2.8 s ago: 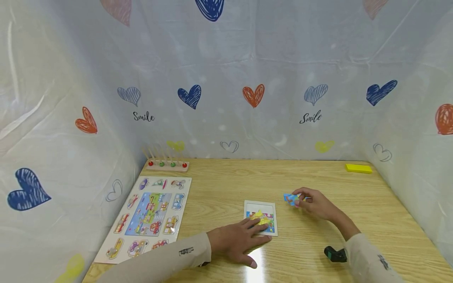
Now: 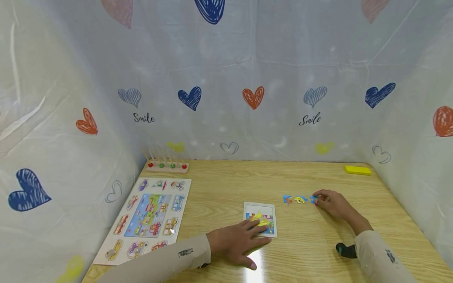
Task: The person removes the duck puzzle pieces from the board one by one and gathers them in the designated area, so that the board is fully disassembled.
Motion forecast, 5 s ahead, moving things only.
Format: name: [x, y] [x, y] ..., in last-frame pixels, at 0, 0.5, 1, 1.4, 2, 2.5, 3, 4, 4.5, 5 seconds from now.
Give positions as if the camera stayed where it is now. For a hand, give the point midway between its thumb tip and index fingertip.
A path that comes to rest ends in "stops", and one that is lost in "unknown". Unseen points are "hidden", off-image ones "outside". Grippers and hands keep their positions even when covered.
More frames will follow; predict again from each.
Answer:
right hand: [312, 200] [312, 197] [300, 192] [290, 197] [268, 206] [257, 212] [253, 215] stops

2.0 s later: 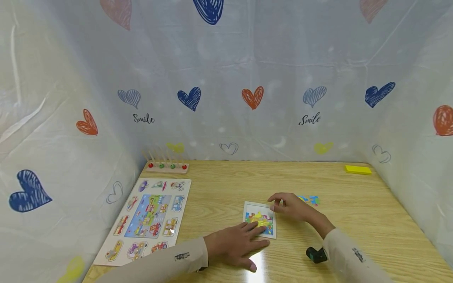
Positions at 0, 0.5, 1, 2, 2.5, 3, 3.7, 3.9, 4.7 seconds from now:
blue, orange and yellow edge puzzle piece: [250, 216] [250, 216] [250, 216] [250, 217] [250, 216] [251, 213] [258, 206] [261, 206] [275, 207]
right hand: [268, 206] [257, 213] [253, 215] [250, 218] [249, 217] [251, 215] [258, 209] [260, 208] [274, 208]

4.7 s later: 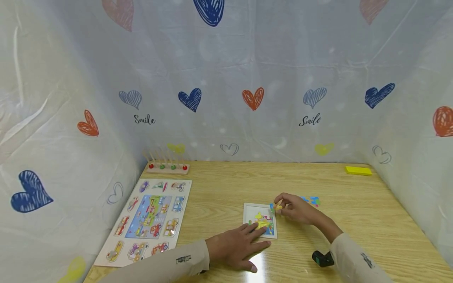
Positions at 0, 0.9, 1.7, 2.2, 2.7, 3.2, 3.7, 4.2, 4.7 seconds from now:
blue, orange and yellow edge puzzle piece: [275, 208] [281, 211] [290, 212] stops
right hand: [275, 208] [282, 211] [289, 212] [288, 215] [289, 215] [291, 215] [291, 215] [291, 211] [282, 211]

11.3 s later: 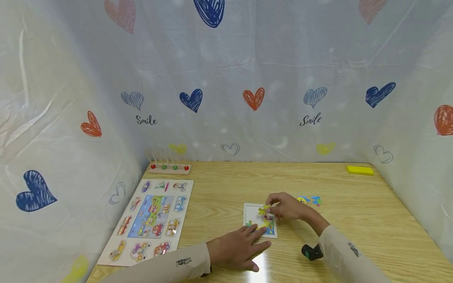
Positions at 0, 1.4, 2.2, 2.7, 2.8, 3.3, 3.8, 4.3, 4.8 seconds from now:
yellow duck body puzzle piece: [264, 210] [294, 212] [305, 214] stops
right hand: [265, 211] [293, 208] [303, 210] [303, 210] [303, 209] [304, 217] [304, 217] [304, 215] [286, 215]

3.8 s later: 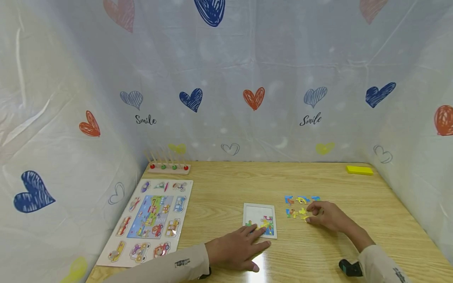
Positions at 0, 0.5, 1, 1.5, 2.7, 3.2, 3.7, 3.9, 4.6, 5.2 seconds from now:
pink and blue edge puzzle piece: [268, 219] [268, 219] [268, 219] [268, 219] [269, 218] [269, 217] [279, 213] [285, 211] [302, 206] [313, 208]
right hand: [304, 217] [304, 215] [286, 215] [269, 223] [269, 221] [268, 220] [278, 215] [282, 212] [300, 208] [313, 207]

